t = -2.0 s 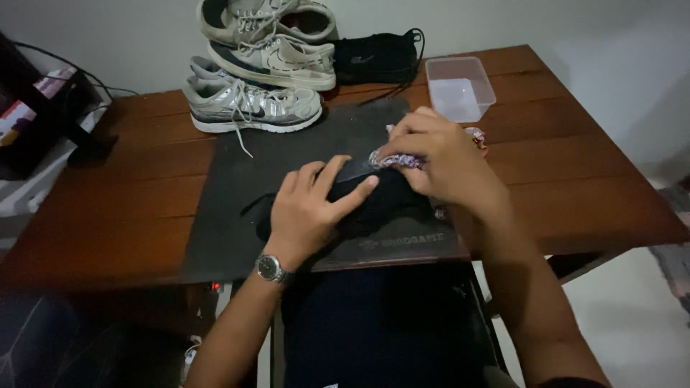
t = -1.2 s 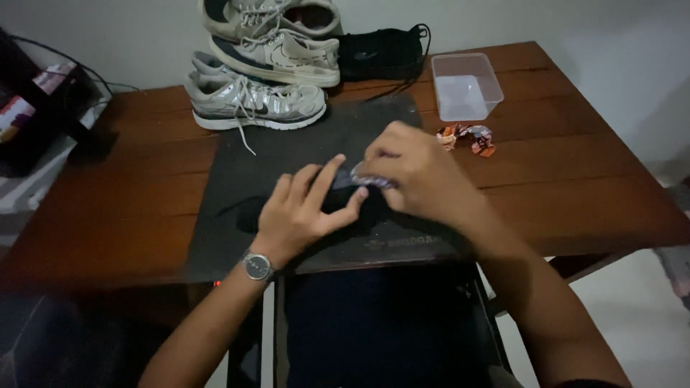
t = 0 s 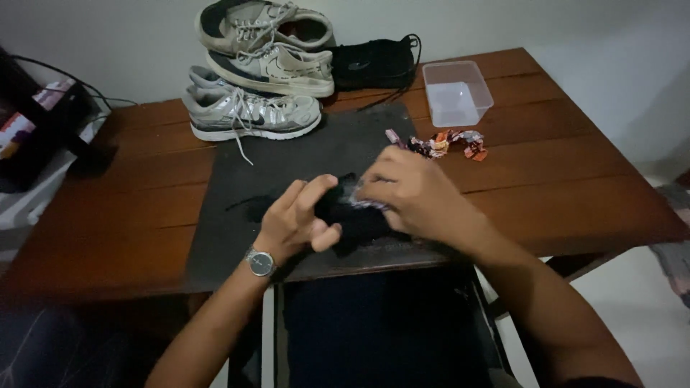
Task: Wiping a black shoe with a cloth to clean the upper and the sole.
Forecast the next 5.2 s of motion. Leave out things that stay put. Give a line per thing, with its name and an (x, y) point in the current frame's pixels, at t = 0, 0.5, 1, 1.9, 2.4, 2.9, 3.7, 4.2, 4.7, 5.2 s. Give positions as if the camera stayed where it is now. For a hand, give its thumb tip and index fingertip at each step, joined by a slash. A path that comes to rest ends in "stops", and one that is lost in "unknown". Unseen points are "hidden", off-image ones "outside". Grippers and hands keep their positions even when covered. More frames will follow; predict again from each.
black shoe: (341, 212) (346, 212) (350, 211) (342, 202) (344, 201) (344, 193) (342, 197) (347, 189) (348, 186) (348, 173)
purple and white patterned cloth: (364, 200) (369, 201) (370, 200) (366, 188) (362, 183) (367, 191) (367, 181) (393, 182) (416, 161) (443, 157)
left hand: (332, 211)/(338, 227) (352, 205)/(351, 212) (352, 197)/(354, 208) (335, 185)/(335, 191) (327, 183)/(335, 187) (321, 183)/(329, 186) (330, 185)/(336, 187) (323, 199)/(324, 187) (305, 206)/(315, 154) (344, 214)/(328, 146)
right hand: (378, 196)/(365, 198) (375, 197)/(369, 200) (374, 194)/(367, 200) (370, 186)/(363, 191) (360, 190)/(361, 195) (366, 182)/(365, 187) (352, 185)/(353, 190) (392, 179)/(389, 180) (392, 156)/(393, 153) (432, 118)/(426, 127)

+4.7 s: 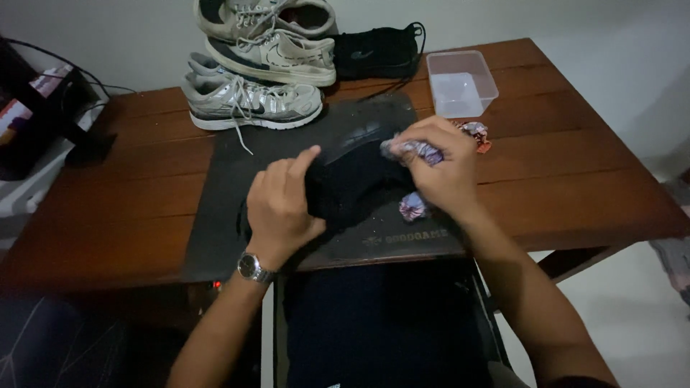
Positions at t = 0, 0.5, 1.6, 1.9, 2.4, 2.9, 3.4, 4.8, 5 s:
black shoe: (347, 178) (347, 164) (350, 199) (351, 200) (354, 191) (343, 188) (309, 177) (269, 178) (263, 178)
purple and white patterned cloth: (415, 153) (442, 149) (366, 182) (357, 187) (359, 205) (375, 199) (376, 232) (346, 213) (341, 213)
left hand: (303, 197)/(314, 145) (343, 206)/(327, 137) (349, 183)/(351, 164) (298, 182)/(324, 171) (325, 172)/(329, 150) (351, 192)/(329, 162) (314, 173)/(284, 160) (257, 190)/(283, 176) (248, 188)/(276, 172)
right hand: (392, 147)/(392, 145) (432, 109)/(426, 119) (355, 174)/(352, 172) (353, 184)/(347, 180) (361, 203)/(353, 200) (361, 198)/(358, 189) (361, 238)/(359, 233) (336, 206)/(330, 205) (339, 209)/(333, 212)

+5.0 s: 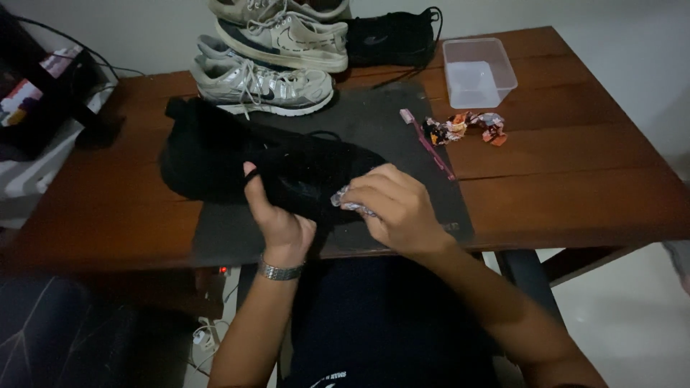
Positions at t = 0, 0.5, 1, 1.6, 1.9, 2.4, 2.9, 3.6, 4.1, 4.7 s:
black shoe: (272, 164) (287, 159) (298, 160) (317, 164) (329, 153) (342, 163) (325, 149) (305, 141) (313, 157) (343, 182)
purple and white patterned cloth: (350, 202) (341, 201) (339, 177) (344, 181) (360, 200) (373, 207) (363, 206) (386, 184) (383, 179) (428, 176)
left hand: (257, 173)/(285, 158) (302, 172)/(302, 163) (313, 196)/(333, 169) (355, 202)/(353, 175) (358, 195)/(324, 163) (362, 197)/(307, 161) (347, 187)/(296, 152) (315, 174)/(320, 145) (332, 195)/(344, 153) (346, 204)/(351, 150)
right hand: (348, 197)/(342, 200) (338, 195)/(333, 199) (337, 159)/(326, 169) (345, 164)/(332, 170) (370, 198)/(359, 203) (367, 185)/(350, 191) (355, 182)/(339, 191) (391, 179)/(381, 178) (389, 174)/(372, 167) (400, 158)/(396, 150)

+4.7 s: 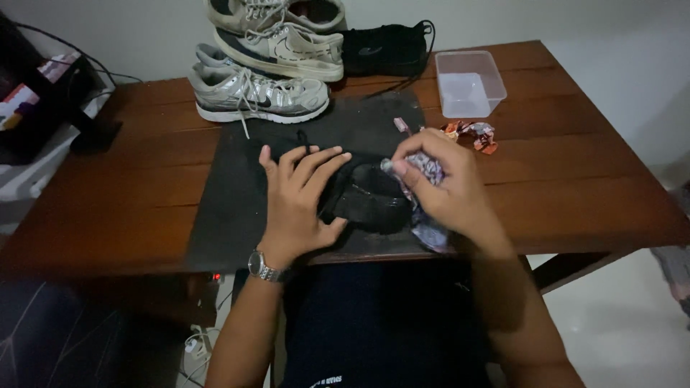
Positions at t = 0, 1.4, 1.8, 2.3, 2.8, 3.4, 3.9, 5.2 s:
black shoe: (340, 189) (241, 117) (255, 112) (249, 118) (218, 120) (297, 119) (300, 123) (276, 124)
purple and white patterned cloth: (423, 183) (427, 184) (337, 192) (340, 197) (341, 222) (350, 195) (350, 222) (315, 219)
left hand: (343, 210)/(348, 157) (283, 215)/(306, 140) (310, 216)/(303, 159) (324, 212)/(310, 165) (313, 207)/(308, 184) (336, 236)/(334, 171) (294, 181)/(328, 161) (265, 177)/(303, 153)
right hand: (396, 165)/(392, 157) (446, 162)/(439, 152) (348, 199)/(333, 184) (350, 195)/(330, 195) (356, 227)/(342, 222) (348, 181)/(339, 170) (350, 223)/(343, 209) (333, 227)/(317, 230)

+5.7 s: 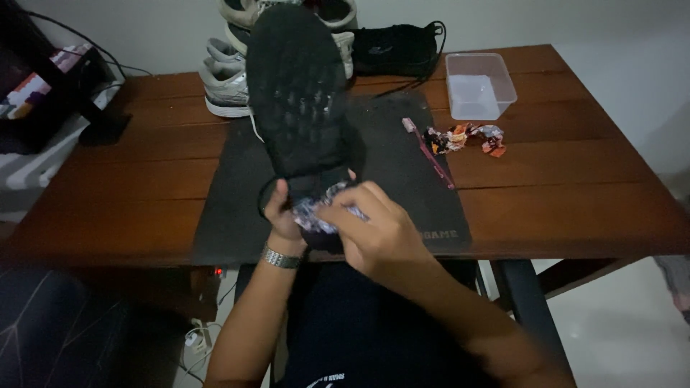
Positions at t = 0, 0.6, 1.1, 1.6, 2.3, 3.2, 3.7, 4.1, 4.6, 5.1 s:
black shoe: (302, 127) (292, 128) (284, 127) (291, 129) (297, 129) (291, 126) (277, 125) (265, 125) (275, 127) (279, 124)
purple and white patterned cloth: (321, 211) (343, 202) (342, 231) (350, 213) (363, 220) (352, 224) (355, 201) (354, 224) (354, 229) (341, 212)
left hand: (280, 180)/(325, 157) (273, 184)/(304, 152) (269, 183)/(306, 151) (279, 187)/(309, 155) (278, 186)/(328, 160) (280, 193)/(309, 160) (287, 199)/(305, 172) (285, 191)/(311, 166) (296, 195)/(313, 167) (296, 195)/(310, 188)
right hand: (332, 212)/(316, 218) (344, 203)/(334, 193) (338, 232)/(324, 234) (351, 210)/(335, 214) (370, 213)/(352, 217) (344, 236)/(334, 221) (351, 196)/(337, 183) (347, 222)/(340, 212) (349, 228)/(340, 217) (337, 206)/(328, 199)

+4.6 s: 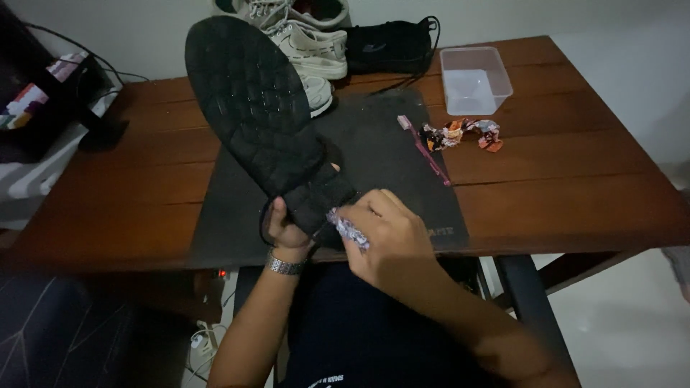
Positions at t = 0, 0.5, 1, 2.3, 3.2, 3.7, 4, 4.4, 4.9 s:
black shoe: (270, 129) (275, 126) (280, 128) (296, 132) (323, 140) (320, 137) (314, 135) (325, 138) (309, 133)
purple and white patterned cloth: (349, 230) (335, 213) (336, 220) (354, 205) (383, 121) (350, 181) (337, 216) (398, 109) (357, 158)
left hand: (293, 196)/(309, 167) (294, 196)/(308, 188) (293, 194)/(305, 160) (289, 205)/(306, 188) (309, 220)/(304, 189) (306, 210)/(306, 172) (303, 212)/(305, 192) (307, 219)/(308, 165) (319, 215)/(300, 165)
right hand: (344, 228)/(335, 217) (331, 207)/(322, 200) (333, 221)/(321, 207) (353, 198)/(334, 189) (375, 120)/(370, 94) (348, 175)/(339, 161) (335, 216)/(325, 203) (392, 110)/(381, 82) (361, 163)/(341, 144)

